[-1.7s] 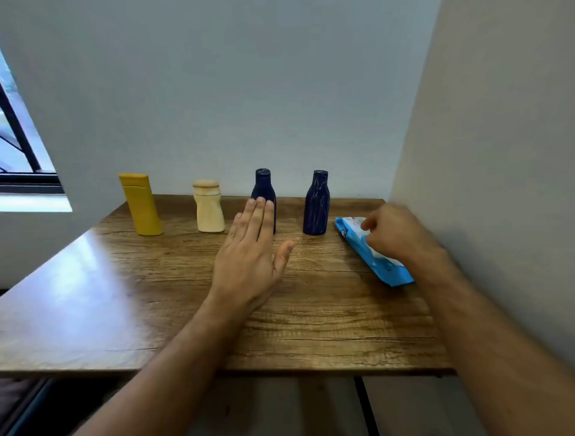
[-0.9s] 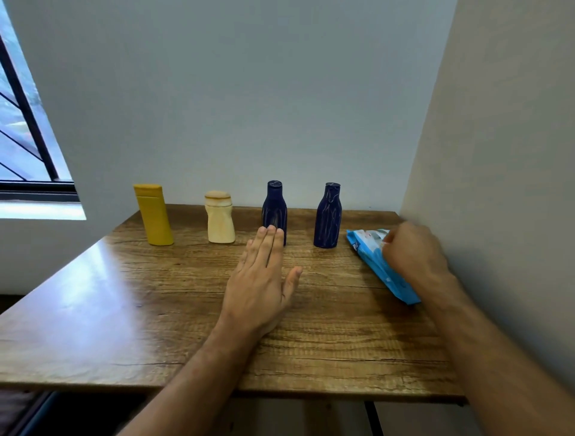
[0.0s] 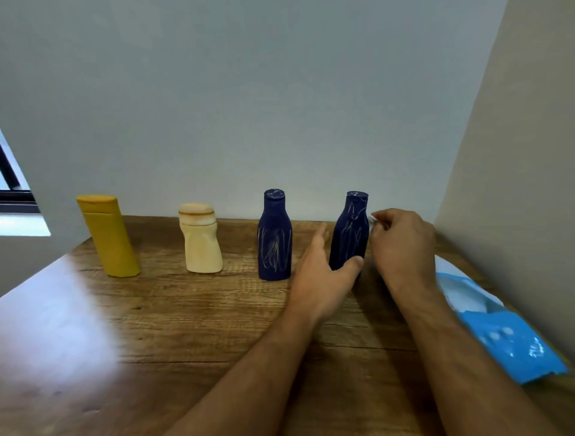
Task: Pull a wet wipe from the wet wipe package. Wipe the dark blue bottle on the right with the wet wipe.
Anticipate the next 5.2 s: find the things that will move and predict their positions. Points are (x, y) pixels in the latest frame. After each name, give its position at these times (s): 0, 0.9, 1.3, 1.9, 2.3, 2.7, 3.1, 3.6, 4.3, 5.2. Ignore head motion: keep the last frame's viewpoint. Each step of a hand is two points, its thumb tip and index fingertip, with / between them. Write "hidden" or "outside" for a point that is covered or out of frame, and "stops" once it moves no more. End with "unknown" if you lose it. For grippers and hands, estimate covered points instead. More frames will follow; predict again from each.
dark blue bottle: (350, 235) (341, 238) (252, 232) (243, 248) (240, 247) (244, 249) (255, 255) (243, 254) (252, 254) (232, 246)
white wet wipe: (372, 218) (334, 232) (309, 241) (270, 241) (273, 244) (280, 240) (278, 229) (257, 257) (263, 247) (243, 299)
left hand: (366, 255)/(325, 216) (337, 226)/(340, 199) (217, 216)/(268, 225) (223, 229)/(262, 234) (219, 228)/(262, 235) (218, 226)/(269, 240) (229, 228)/(276, 243) (222, 227)/(261, 235) (228, 228)/(268, 233) (209, 221)/(248, 232)
right hand: (383, 218)/(378, 210) (364, 218)/(356, 205) (317, 224)/(308, 212) (274, 236)/(267, 225) (273, 243)/(267, 231) (281, 240)/(281, 226) (289, 231)/(281, 208) (260, 259)/(251, 244) (268, 251)/(260, 235) (241, 295)/(228, 284)

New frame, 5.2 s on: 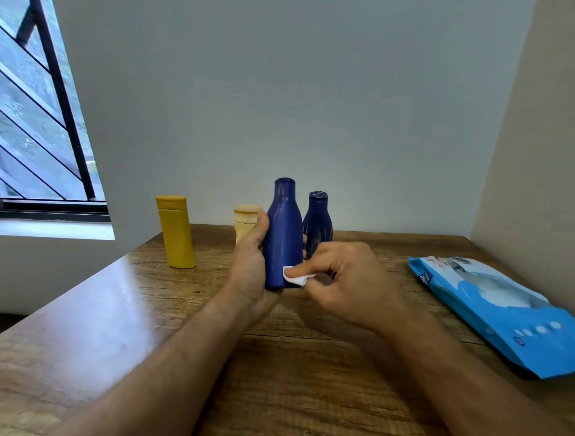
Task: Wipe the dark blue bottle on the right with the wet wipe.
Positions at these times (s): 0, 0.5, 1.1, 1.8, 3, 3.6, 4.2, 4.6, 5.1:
dark blue bottle: (284, 236) (283, 236) (286, 236) (292, 243) (293, 242) (290, 240) (291, 244) (311, 258) (293, 244)
white wet wipe: (296, 277) (296, 277) (298, 276) (296, 273) (295, 281) (291, 280) (288, 286) (330, 211) (306, 242)
left hand: (267, 212)/(298, 223) (267, 211)/(298, 222) (267, 213)/(300, 223) (279, 217)/(307, 227) (280, 217)/(311, 227) (272, 215)/(307, 228) (277, 217)/(307, 230) (299, 227)/(327, 245) (274, 217)/(307, 224)
right hand: (295, 273)/(283, 264) (292, 276)/(285, 268) (296, 276)/(284, 264) (297, 269)/(284, 258) (296, 279)/(282, 270) (290, 282)/(279, 270) (291, 286)/(275, 273) (332, 218)/(326, 199) (307, 244)/(296, 231)

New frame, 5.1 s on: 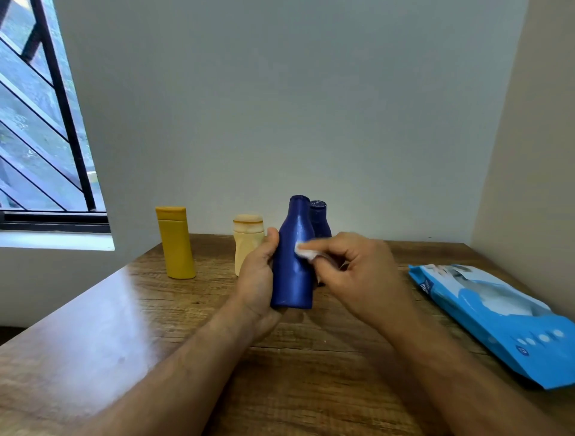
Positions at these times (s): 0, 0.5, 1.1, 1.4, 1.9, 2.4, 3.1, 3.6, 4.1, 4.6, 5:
dark blue bottle: (294, 254) (290, 254) (289, 252) (283, 251) (308, 266) (311, 256) (312, 271) (305, 255) (291, 245) (296, 249) (307, 257)
white wet wipe: (306, 253) (301, 270) (304, 274) (299, 282) (321, 240) (333, 233) (335, 239) (331, 247) (303, 283) (304, 263) (325, 234)
left hand: (274, 227)/(308, 234) (276, 221)/(307, 235) (270, 220)/(305, 232) (264, 218)/(297, 231) (298, 236)/(325, 242) (329, 265)/(315, 230) (343, 287)/(325, 237) (329, 272)/(308, 213) (276, 224)/(296, 208) (285, 228)/(305, 212) (294, 232)/(315, 214)
right hand: (307, 254)/(296, 242) (301, 267)/(291, 266) (306, 271)/(292, 267) (299, 282)/(286, 274) (326, 239)/(315, 226) (340, 233)/(333, 216) (336, 237)/(327, 227) (329, 248)/(321, 241) (302, 281)/(294, 277) (303, 264)/(298, 252) (326, 235)/(321, 221)

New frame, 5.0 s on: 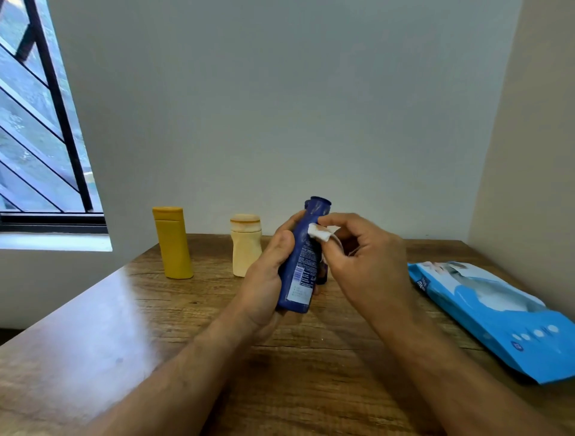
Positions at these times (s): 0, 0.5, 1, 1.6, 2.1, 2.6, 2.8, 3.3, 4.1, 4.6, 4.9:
dark blue bottle: (303, 256) (291, 255) (281, 246) (282, 242) (290, 253) (286, 252) (285, 253) (278, 252) (285, 252) (266, 239) (278, 242)
white wet wipe: (321, 233) (298, 250) (301, 266) (294, 254) (293, 237) (287, 232) (289, 236) (275, 231) (285, 238) (271, 277) (272, 264)
left hand: (290, 231)/(311, 213) (281, 231)/(300, 211) (269, 224)/(283, 204) (269, 223)/(281, 198) (279, 230)/(291, 209) (273, 231)/(286, 207) (275, 229)/(287, 207) (266, 227)/(278, 206) (273, 229)/(292, 213) (246, 219)/(266, 204) (261, 224)/(281, 207)
right hand: (322, 234)/(317, 219) (299, 250)/(295, 239) (295, 252)/(290, 246) (297, 258)/(290, 239) (298, 254)/(295, 220) (290, 253)/(290, 216) (290, 260)/(291, 221) (275, 262)/(278, 212) (290, 257)/(287, 223) (281, 289)/(268, 266) (282, 273)/(273, 253)

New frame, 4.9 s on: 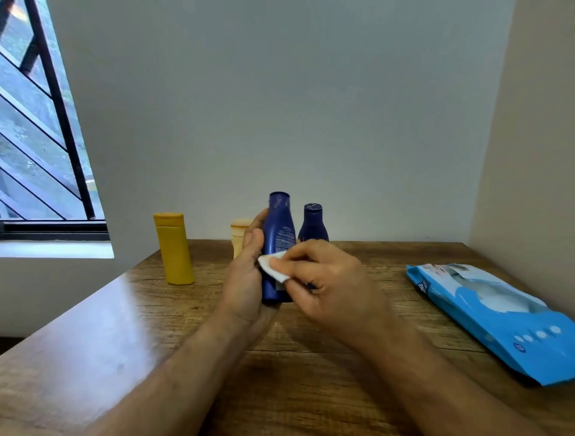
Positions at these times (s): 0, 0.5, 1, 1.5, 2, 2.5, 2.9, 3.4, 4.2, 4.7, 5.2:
dark blue bottle: (279, 245) (273, 244) (292, 259) (309, 255) (305, 252) (299, 246) (309, 249) (296, 266) (296, 258) (290, 236) (292, 256)
white wet wipe: (272, 267) (273, 265) (296, 247) (323, 222) (324, 220) (318, 220) (335, 219) (320, 220) (326, 221) (315, 225) (315, 233)
left hand: (261, 228)/(281, 210) (251, 223)/(273, 206) (276, 230)/(300, 214) (322, 265)/(312, 218) (319, 264)/(304, 213) (326, 268)/(304, 216) (323, 266)/(311, 225) (296, 248)/(313, 231) (300, 239)/(316, 242) (287, 227)/(271, 200) (309, 270)/(291, 216)
right hand: (282, 275)/(273, 256) (279, 278)/(271, 257) (296, 258)/(289, 240) (329, 232)/(324, 212) (333, 231)/(329, 205) (327, 228)/(323, 205) (336, 224)/(330, 208) (323, 226)/(317, 212) (331, 228)/(323, 212) (319, 232)/(311, 215) (312, 238)/(307, 229)

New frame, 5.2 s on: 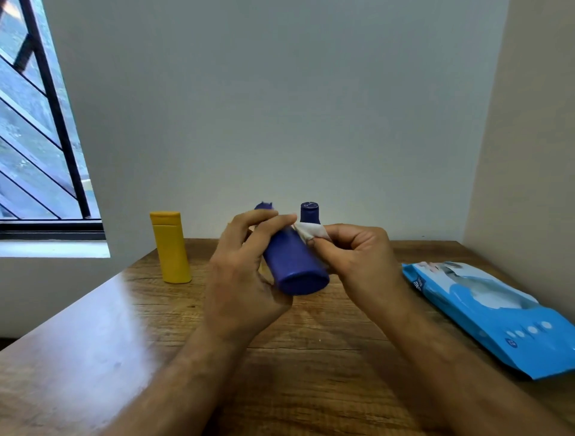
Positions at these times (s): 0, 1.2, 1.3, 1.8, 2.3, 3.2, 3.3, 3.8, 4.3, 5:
dark blue bottle: (287, 253) (281, 261) (282, 258) (294, 241) (298, 256) (283, 249) (283, 247) (290, 254) (289, 250) (287, 280)
white wet wipe: (311, 231) (314, 235) (314, 232) (288, 261) (313, 230) (314, 253) (318, 244) (328, 224) (321, 228) (314, 233)
left hand: (305, 268)/(287, 214) (286, 283)/(281, 248) (290, 281)/(281, 248) (305, 272)/(294, 244) (306, 285)/(310, 240) (312, 245)/(294, 217) (306, 247)/(293, 212) (316, 262)/(304, 226) (312, 258)/(305, 224) (305, 245)/(304, 234)
right hand: (308, 235)/(303, 227) (310, 239)/(305, 226) (311, 234)/(307, 222) (292, 263)/(284, 245) (320, 240)/(319, 219) (309, 235)/(302, 236) (314, 227)/(307, 222) (326, 229)/(319, 218) (320, 232)/(315, 223) (311, 236)/(305, 226)

